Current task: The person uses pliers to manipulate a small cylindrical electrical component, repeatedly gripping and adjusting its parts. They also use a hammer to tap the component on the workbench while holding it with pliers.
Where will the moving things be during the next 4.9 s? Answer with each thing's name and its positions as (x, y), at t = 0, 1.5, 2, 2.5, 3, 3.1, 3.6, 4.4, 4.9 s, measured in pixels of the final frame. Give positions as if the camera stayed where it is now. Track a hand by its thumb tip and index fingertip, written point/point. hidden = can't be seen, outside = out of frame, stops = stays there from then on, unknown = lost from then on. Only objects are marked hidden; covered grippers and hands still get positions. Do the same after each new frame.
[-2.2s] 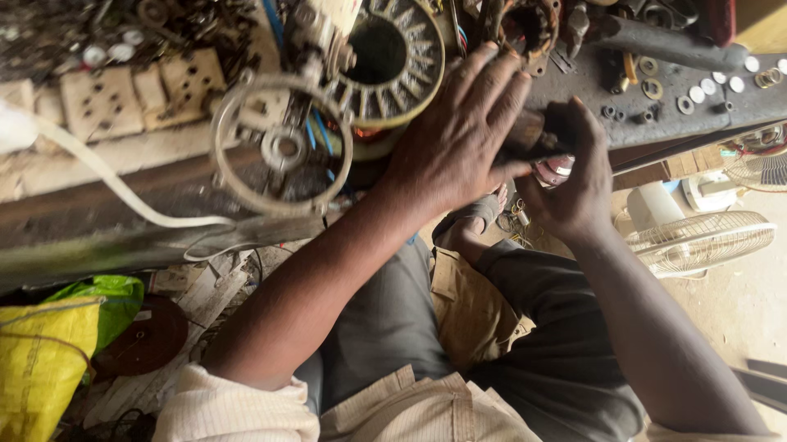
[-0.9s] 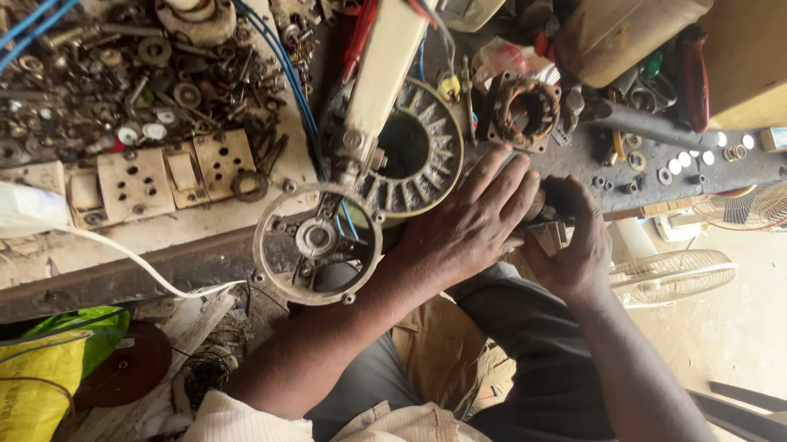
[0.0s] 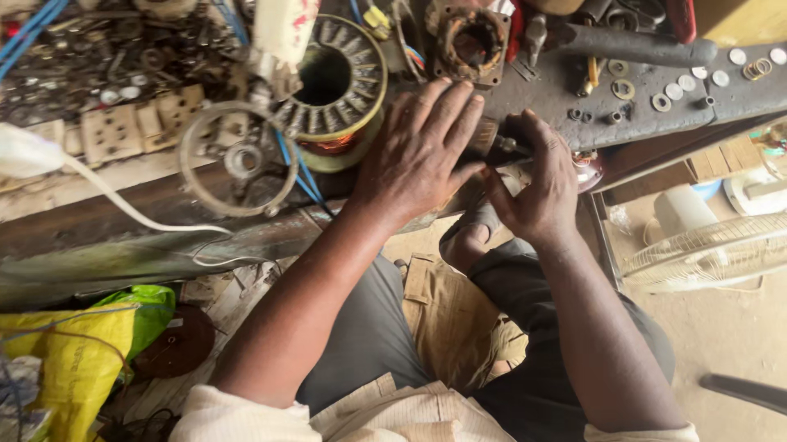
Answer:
left hand: (484, 172)/(474, 93) (474, 167)/(484, 105) (472, 168)/(481, 110) (473, 169)/(480, 109) (471, 172)/(479, 112) (471, 172)/(477, 110) (469, 173)/(478, 112) (470, 168)/(486, 114) (468, 161)/(487, 117)
right hand: (489, 171)/(530, 114) (498, 150)/(505, 130) (496, 151)/(504, 132) (494, 154)/(503, 136) (494, 157)/(504, 140) (496, 158)/(506, 140) (493, 161)/(502, 142) (490, 159)/(501, 137) (500, 171)/(507, 152)

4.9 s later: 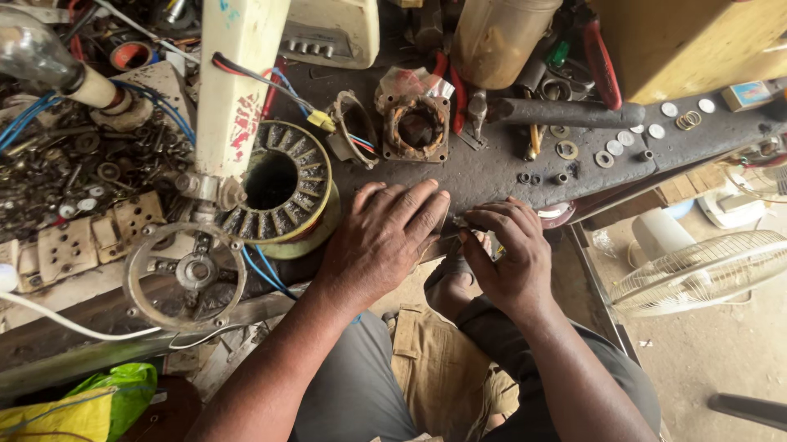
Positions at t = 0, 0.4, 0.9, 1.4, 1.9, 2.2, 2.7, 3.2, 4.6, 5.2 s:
motor rotor with shaft: (437, 217) (434, 215) (434, 218) (435, 219) (444, 237) (435, 294) (437, 317) stops
red-handled pliers: (595, 52) (595, 52) (587, 46) outside (608, 310) (488, 353) (479, 360) stops
small metal bushing: hidden hidden (458, 218) (457, 219) (470, 232) (459, 285) hidden hidden hidden hidden
left hand: (430, 229)/(442, 187) (443, 241)/(439, 188) (437, 239)/(438, 188) (438, 237)/(435, 189) (457, 262)/(444, 206) (452, 318)/(430, 264) (452, 342)/(433, 292) stops
right hand: (464, 233)/(469, 215) (459, 234)/(467, 210) (590, 79)/(621, 54) (668, 46)/(679, 31) (600, 371)/(613, 324) (477, 406)/(477, 360) (469, 410)/(462, 373) (470, 409)/(461, 371) (462, 408)/(458, 377) (463, 407)/(456, 368)

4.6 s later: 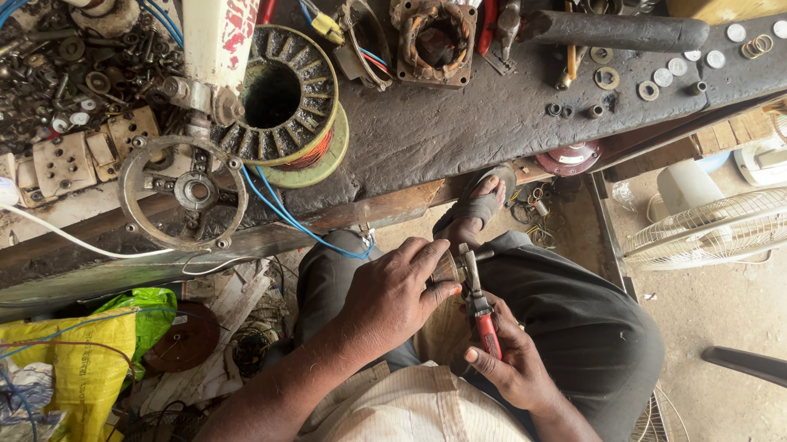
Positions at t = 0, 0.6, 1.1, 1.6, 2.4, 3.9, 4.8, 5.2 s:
motor rotor with shaft: (444, 266) (445, 266) (445, 267) (443, 263) (450, 168) (447, 152) (452, 151) (454, 154)
red-handled pliers: (481, 309) (483, 309) (483, 309) (483, 304) (684, 115) outside outside outside
left hand: (458, 293)/(444, 242) (458, 292)/(444, 241) (458, 291)/(446, 241) (459, 284)/(447, 234) (457, 200)/(460, 134) (447, 184)/(463, 123) stops
right hand: (466, 355)/(464, 327) (466, 354)/(463, 318) (466, 355)/(463, 315) (470, 353)/(469, 308) (647, 173)/(683, 155) (624, 178)/(643, 152) (612, 118)/(623, 101) outside

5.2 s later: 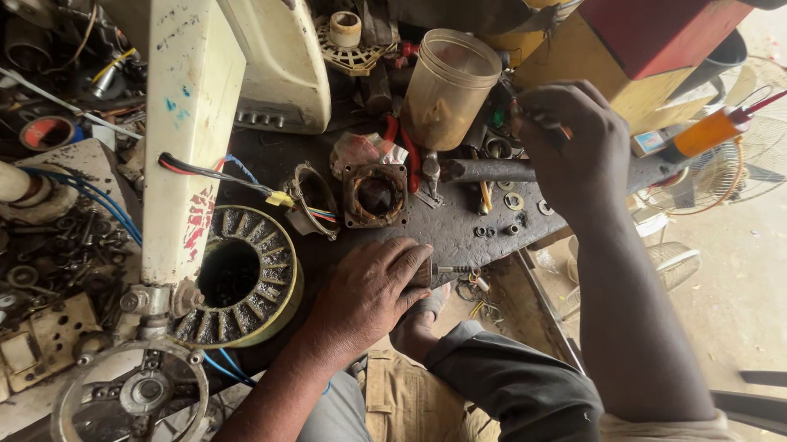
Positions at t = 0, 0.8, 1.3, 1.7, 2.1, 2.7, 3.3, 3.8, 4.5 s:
motor rotor with shaft: (422, 271) (421, 269) (424, 270) (425, 276) (424, 279) (423, 282) (420, 276) (412, 272) (454, 407)
red-handled pliers: (523, 113) (522, 114) (522, 114) (522, 114) (522, 114) (522, 114) (520, 111) (641, 172) (499, 400)
small metal bushing: (512, 230) (512, 230) (479, 271) (466, 276) (444, 280) (437, 282) (445, 272) (446, 270) (485, 381)
left hand: (425, 297)/(426, 247) (428, 294)/(424, 244) (429, 297)/(429, 249) (426, 304)/(431, 250) (425, 304)/(429, 252) (407, 301)/(425, 254) (431, 304)/(419, 250) (428, 296)/(415, 245) (446, 379)/(456, 414)
right hand: (522, 122)/(525, 108) (515, 232)/(518, 211) (488, 282)/(491, 263) (479, 292)/(484, 273) (459, 290)/(461, 272) (453, 285)/(454, 270) (520, 139)/(553, 102) (632, 229)/(634, 189) (484, 431)/(466, 390)

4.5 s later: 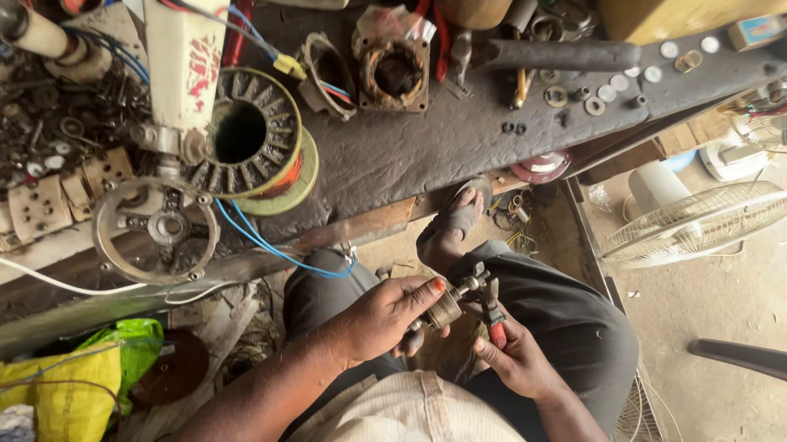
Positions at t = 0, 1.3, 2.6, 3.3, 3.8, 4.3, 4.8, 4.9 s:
motor rotor with shaft: (440, 308) (438, 306) (426, 306) (423, 292) (419, 292) (425, 285) (418, 299) (421, 299)
red-handled pliers: (493, 317) (480, 310) (471, 322) (468, 317) (460, 316) (461, 308) (464, 321) (466, 322)
left hand: (436, 281)/(443, 317) (430, 278)/(448, 314) (444, 321)/(426, 314) (439, 308)/(432, 283) (436, 313)/(429, 281) (441, 309)/(419, 259) (430, 292)/(438, 309) (437, 294)/(437, 308)
right hand: (473, 343)/(464, 306) (469, 342)/(455, 317) (472, 365)/(455, 327) (461, 358)/(450, 322) (457, 356)/(448, 305) (454, 348)/(453, 296) (458, 356)/(451, 300) (461, 355)/(452, 300)

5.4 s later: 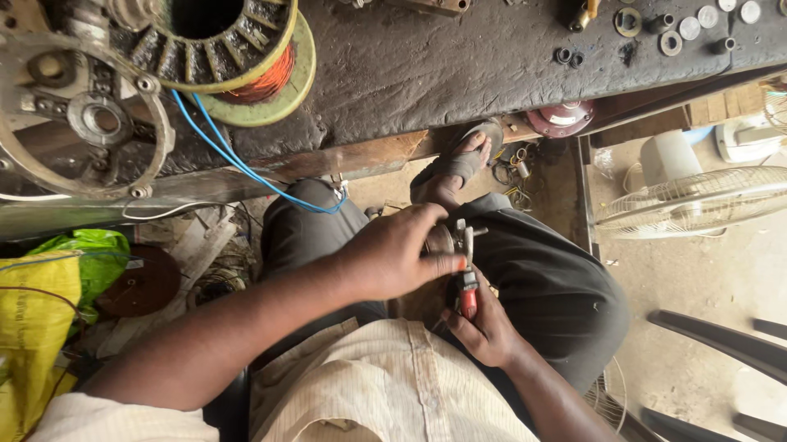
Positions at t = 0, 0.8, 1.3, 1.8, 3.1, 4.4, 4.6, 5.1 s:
motor rotor with shaft: (438, 243) (436, 247) (437, 246) (425, 255) (441, 240) (442, 246) (424, 287) (428, 267)
red-handled pliers: (467, 281) (468, 283) (471, 281) (460, 290) (465, 272) (466, 279) (470, 300) (471, 289)
left hand: (466, 265)/(451, 217) (457, 277)/(448, 220) (453, 265)/(437, 230) (446, 281)/(438, 259) (436, 252)/(437, 219) (446, 262)/(437, 229) (426, 333)/(435, 316) (452, 302)/(438, 248)

